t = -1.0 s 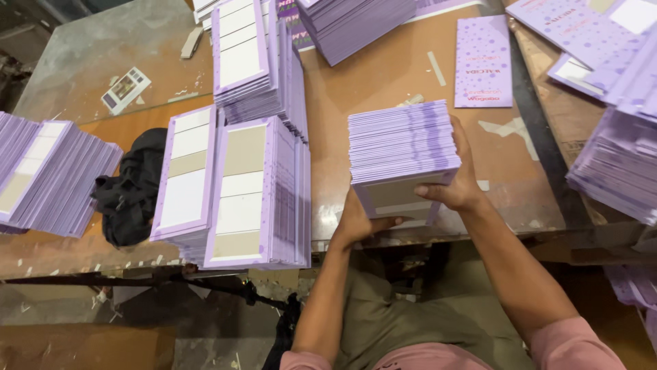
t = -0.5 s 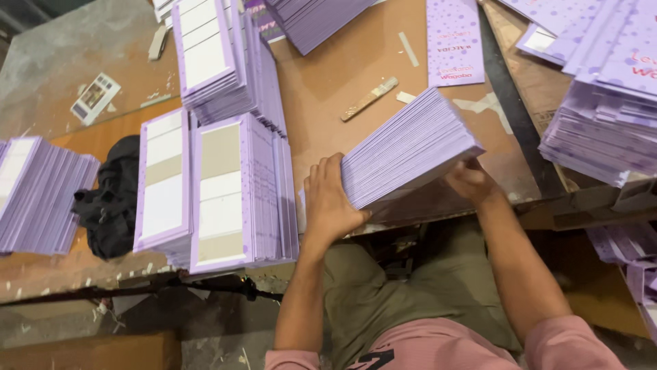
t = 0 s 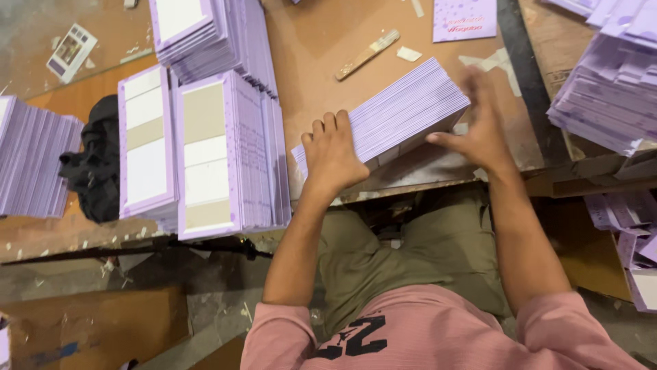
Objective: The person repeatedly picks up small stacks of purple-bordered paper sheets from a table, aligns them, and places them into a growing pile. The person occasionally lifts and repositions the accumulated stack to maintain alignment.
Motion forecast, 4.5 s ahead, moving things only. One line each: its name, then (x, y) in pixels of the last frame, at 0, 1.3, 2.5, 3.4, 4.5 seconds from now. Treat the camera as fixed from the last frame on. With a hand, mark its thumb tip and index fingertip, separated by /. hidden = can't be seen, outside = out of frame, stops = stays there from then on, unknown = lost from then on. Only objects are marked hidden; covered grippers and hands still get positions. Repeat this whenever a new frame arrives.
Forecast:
stack of purple-bordered sheets with beige and white panels: (385, 119) (278, 173) (179, 114) (171, 115) (191, 112)
left hand: (350, 164)/(343, 120) (269, 224)/(238, 184) (153, 122)/(169, 126) (150, 122)/(148, 118) (158, 137)/(169, 126)
right hand: (434, 136)/(475, 77) (311, 172)/(296, 162) (177, 98)/(202, 110) (186, 108)/(226, 97) (206, 112)/(239, 90)

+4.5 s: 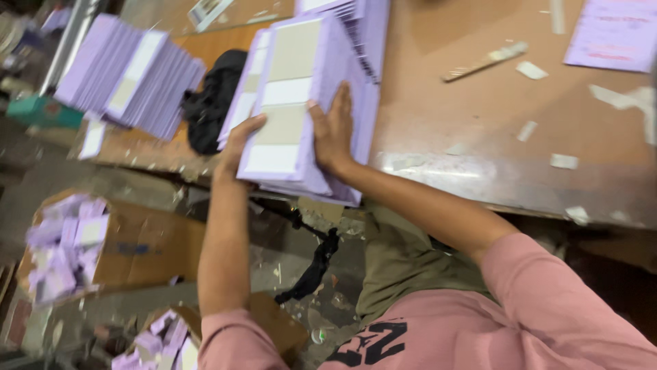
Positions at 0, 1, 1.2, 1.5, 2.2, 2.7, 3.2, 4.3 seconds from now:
stack of purple-bordered sheets with beige and white panels: (298, 100) (361, 117) stops
stack of purple dotted sheets with red lettering: hidden outside outside outside outside outside outside (556, 133)
left hand: (261, 116)/(272, 105) outside outside outside outside outside outside (532, 142)/(515, 113)
right hand: (312, 103)/(347, 84) outside outside outside outside outside outside (557, 155)/(519, 150)

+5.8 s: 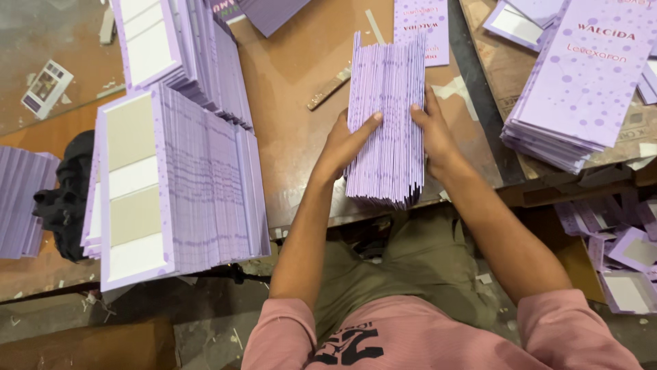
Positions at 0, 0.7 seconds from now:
stack of purple dotted sheets with red lettering: (387, 121) (437, 119)
left hand: (378, 115)/(372, 106) (434, 139)/(401, 103)
right hand: (414, 108)/(423, 84) (445, 128)/(467, 81)

